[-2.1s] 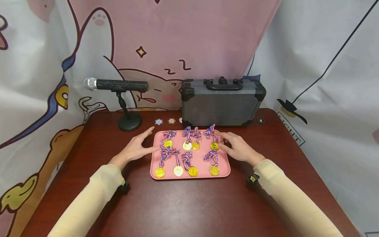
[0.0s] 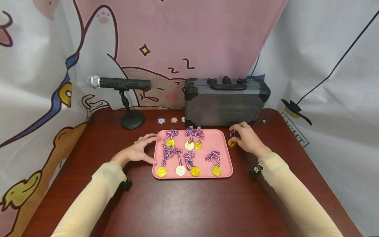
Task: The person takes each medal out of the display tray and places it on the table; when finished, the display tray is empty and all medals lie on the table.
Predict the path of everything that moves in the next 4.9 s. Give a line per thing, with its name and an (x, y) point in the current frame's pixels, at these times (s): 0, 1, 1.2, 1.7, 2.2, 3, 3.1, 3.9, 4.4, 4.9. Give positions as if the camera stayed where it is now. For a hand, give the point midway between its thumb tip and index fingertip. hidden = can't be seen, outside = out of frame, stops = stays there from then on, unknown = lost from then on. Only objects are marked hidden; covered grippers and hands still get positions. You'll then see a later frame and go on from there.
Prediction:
gold medal with striped ribbon: (198, 145) (201, 146) (203, 145) (224, 137) (252, 136) (245, 143) stops
right hand: (235, 135) (203, 148) (206, 146) (224, 134) (252, 132) (247, 140) (246, 139) (233, 134) (196, 143) (197, 148)

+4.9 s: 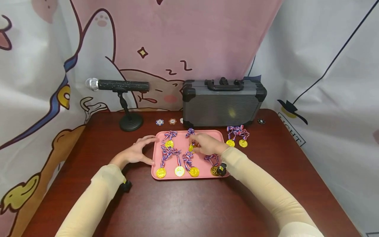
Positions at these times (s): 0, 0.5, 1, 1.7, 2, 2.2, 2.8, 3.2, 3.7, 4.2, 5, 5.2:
gold medal with striped ribbon: (192, 147) (202, 144) (234, 134) (256, 141) (254, 143) stops
gold medal with striped ribbon: (169, 144) (169, 144) (169, 144) (169, 144) (169, 144) (169, 144) (169, 144) (169, 144) (169, 144) (171, 143) (201, 136) (226, 133)
right hand: (195, 148) (202, 143) (236, 128) (261, 136) (258, 139) (258, 138) (222, 135) (184, 138) (170, 142) (174, 145) (203, 133) (227, 130)

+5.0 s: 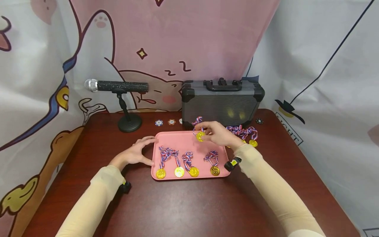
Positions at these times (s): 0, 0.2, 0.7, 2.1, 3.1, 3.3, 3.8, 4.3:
gold medal with striped ribbon: (201, 136) (225, 133) (262, 132) (262, 141) stops
gold medal with striped ribbon: (215, 170) (215, 170) (215, 170) (215, 170) (215, 171) (216, 171) (219, 169) (239, 157)
right hand: (202, 133) (226, 130) (264, 129) (256, 137) (218, 172) (218, 172) (219, 168) (239, 155)

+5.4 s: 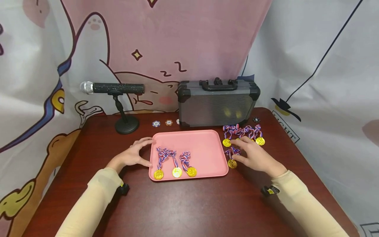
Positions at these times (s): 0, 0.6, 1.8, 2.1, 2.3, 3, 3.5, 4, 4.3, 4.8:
gold medal with striped ribbon: (191, 172) (191, 172) (202, 170) (208, 163) (218, 154) (246, 153) (243, 158) (244, 163) stops
right hand: (234, 151) (196, 160) (198, 169) (205, 163) (217, 152) (248, 149) (245, 156) (245, 159) (246, 157) (216, 146)

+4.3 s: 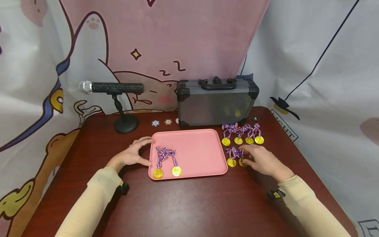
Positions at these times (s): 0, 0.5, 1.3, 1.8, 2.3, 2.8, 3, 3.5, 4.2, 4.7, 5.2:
gold medal with striped ribbon: (176, 171) (176, 171) (177, 170) (182, 170) (196, 162) (236, 139) (252, 138) (256, 158) (255, 165) stops
right hand: (246, 155) (215, 145) (175, 169) (180, 170) (194, 162) (235, 137) (251, 136) (258, 153) (257, 151) (223, 145) (178, 159)

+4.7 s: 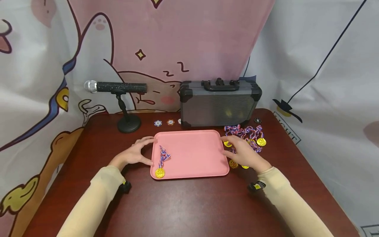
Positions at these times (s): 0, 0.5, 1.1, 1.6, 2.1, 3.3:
gold medal with striped ribbon: (160, 173) (160, 173) (158, 173) (156, 174) (159, 172) (248, 143)
right hand: (225, 146) (180, 159) (160, 173) (160, 176) (160, 173) (250, 139)

